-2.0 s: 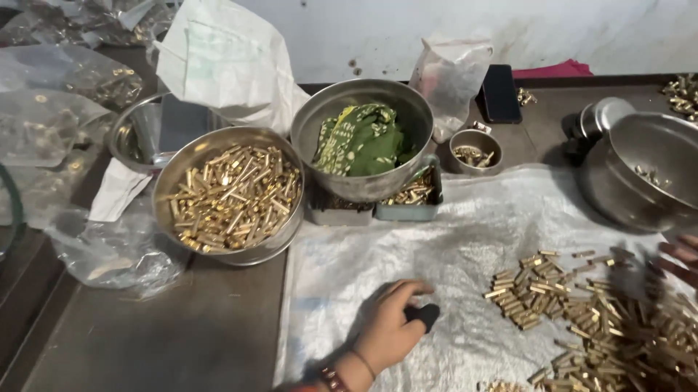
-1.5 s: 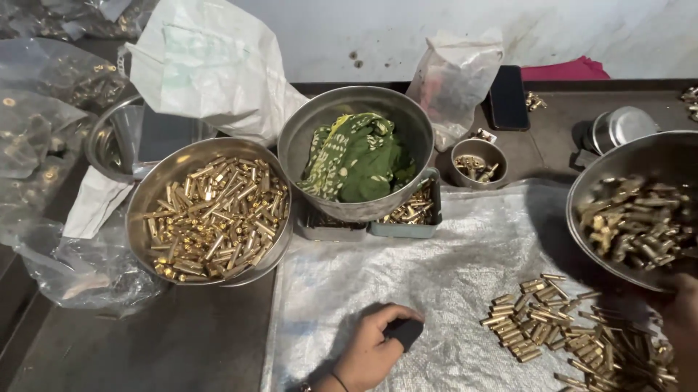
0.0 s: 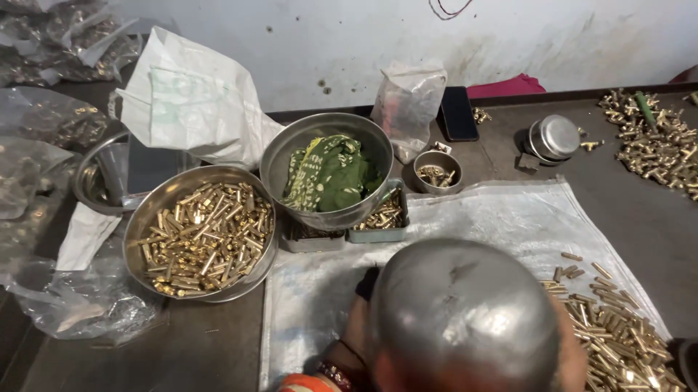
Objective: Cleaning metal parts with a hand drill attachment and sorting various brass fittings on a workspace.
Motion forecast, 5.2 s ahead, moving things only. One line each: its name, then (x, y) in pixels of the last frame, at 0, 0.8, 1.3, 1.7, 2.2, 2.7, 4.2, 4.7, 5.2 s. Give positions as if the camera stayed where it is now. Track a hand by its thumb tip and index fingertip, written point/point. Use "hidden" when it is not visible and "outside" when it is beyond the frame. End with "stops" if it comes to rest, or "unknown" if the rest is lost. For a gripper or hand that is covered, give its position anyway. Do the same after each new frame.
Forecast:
large steel pot: (464, 319) (607, 166) (595, 215) stops
batch of dark brass fittings: hidden (430, 334) (432, 335) (431, 335) (410, 333) (397, 342) (370, 330) stops
left hand: (370, 278)/(397, 285) (374, 266)/(421, 277) (374, 264)/(420, 275) (374, 265)/(420, 274) (381, 278)/(409, 280) (328, 337)/(336, 310) (318, 332)/(322, 304) (317, 335)/(319, 308) outside
right hand: (505, 367)/(524, 334) (550, 222)/(544, 218) (585, 217)/(597, 210) (540, 241)/(557, 214) (430, 316)/(429, 290) (474, 308)/(454, 290) outside unknown

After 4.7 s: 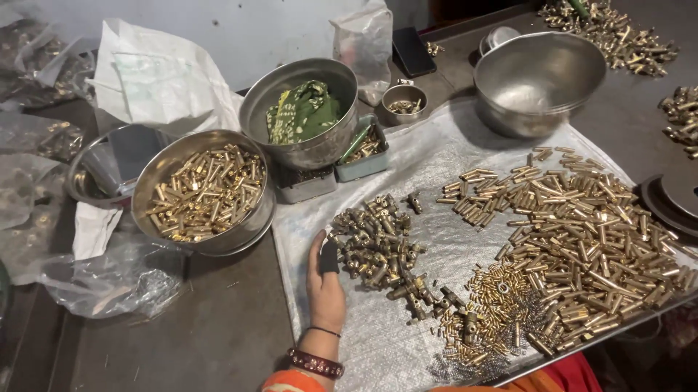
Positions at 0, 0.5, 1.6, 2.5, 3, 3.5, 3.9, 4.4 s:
brass valve fitting: hidden hidden (420, 323) (410, 320) (422, 323) (421, 325) (398, 332) (392, 324)
left hand: (328, 251)/(325, 232) (395, 332)/(422, 308) (418, 343)/(423, 316) (413, 341)/(429, 313) (421, 352)/(431, 334) (428, 355)/(435, 344) (402, 317)/(414, 328) (385, 303)/(405, 321)

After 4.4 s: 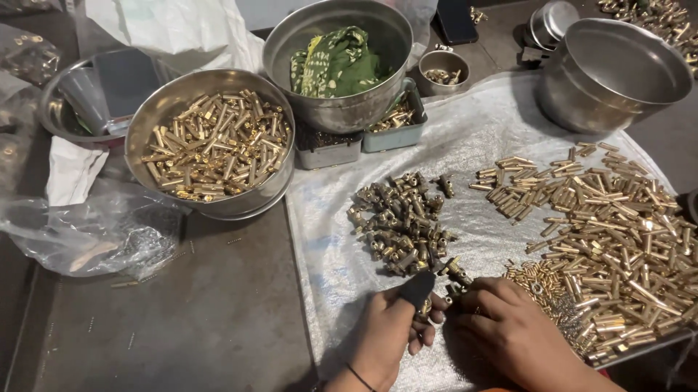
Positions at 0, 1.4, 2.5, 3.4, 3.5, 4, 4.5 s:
brass valve fitting: hidden hidden hidden (452, 284) (449, 288) (437, 307) (447, 323)
left hand: (416, 286)/(437, 307) (416, 288)/(430, 297) (423, 290)/(436, 307) (437, 308)/(448, 292) (439, 311)/(449, 296) (433, 331)/(451, 312) (458, 343)/(462, 324)
right hand: (474, 341)/(460, 317) (444, 313)/(444, 299) (450, 324)/(448, 306) (477, 284)/(470, 271) (474, 312)/(467, 295) (484, 350)/(469, 329) (470, 330)/(468, 318)

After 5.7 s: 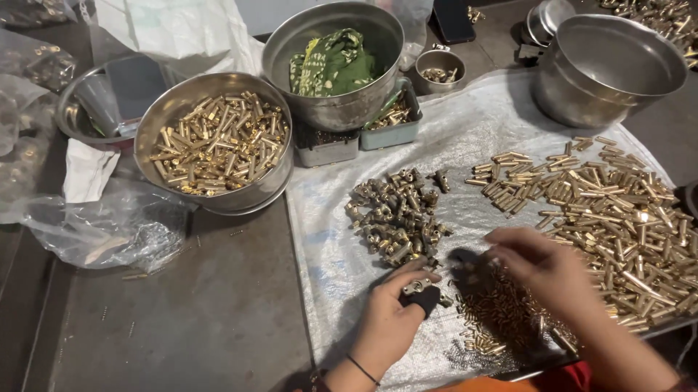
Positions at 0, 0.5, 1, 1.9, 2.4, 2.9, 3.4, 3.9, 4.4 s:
brass valve fitting: hidden (415, 282) (434, 295) (439, 304) (441, 313) (445, 312) (441, 304) (438, 304) (448, 311)
left hand: (427, 302)/(439, 280) (417, 305)/(433, 283) (428, 320)/(442, 300) (444, 326)/(453, 314) (444, 332)/(447, 313) (445, 332)/(455, 305) (440, 325)/(452, 301) (441, 322)/(448, 300) (446, 332)/(450, 309)
right hand: (498, 258)/(492, 243) (560, 284)/(554, 265) (534, 310)/(530, 287) (471, 300)/(464, 284) (466, 320)/(462, 306) (483, 304)/(475, 288) (527, 245)/(529, 226) (473, 289)/(463, 276) (474, 294)/(465, 283)

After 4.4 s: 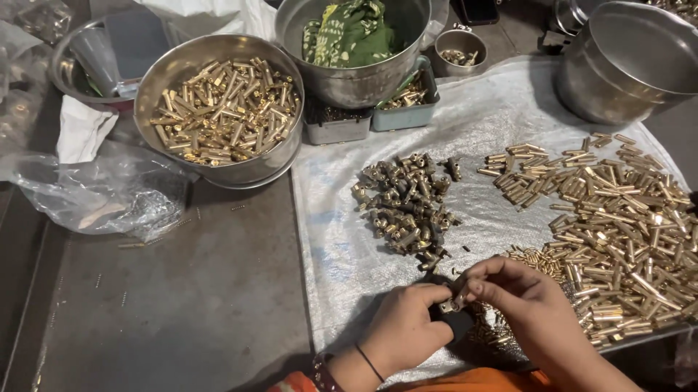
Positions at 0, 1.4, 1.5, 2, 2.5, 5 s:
brass valve fitting: (453, 304) (434, 296) (423, 289) hidden hidden hidden
left hand: (450, 324)/(455, 302) (435, 272)/(446, 303) (425, 269)/(439, 300) (416, 279)/(431, 287) (424, 284)/(439, 294) (427, 268)/(440, 297)
right hand: (480, 288)/(472, 276) (506, 261)/(505, 245) (488, 278)/(483, 263) (445, 304)/(445, 288) (444, 306)/(444, 292) unknown

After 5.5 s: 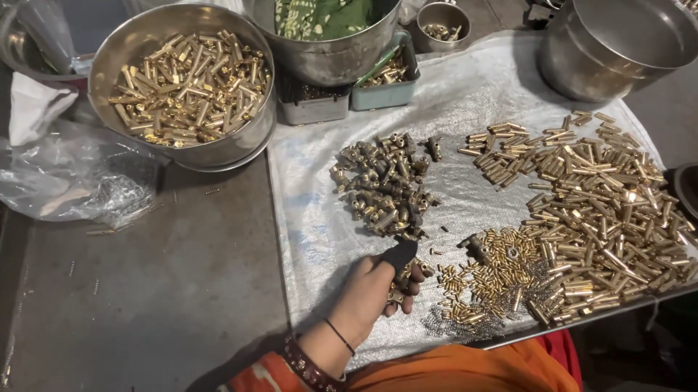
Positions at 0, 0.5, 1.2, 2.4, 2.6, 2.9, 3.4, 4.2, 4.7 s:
brass valve fitting: hidden hidden hidden (425, 201) (430, 205) (430, 204) (412, 256) (400, 255) (371, 241)
left hand: (402, 255)/(417, 280) (401, 256)/(417, 279) (402, 257)/(417, 284) (411, 249)/(420, 276) (417, 255)/(422, 279) (418, 266)/(425, 287) (407, 284)/(418, 270) (408, 273)/(419, 265) (382, 254)/(387, 239)

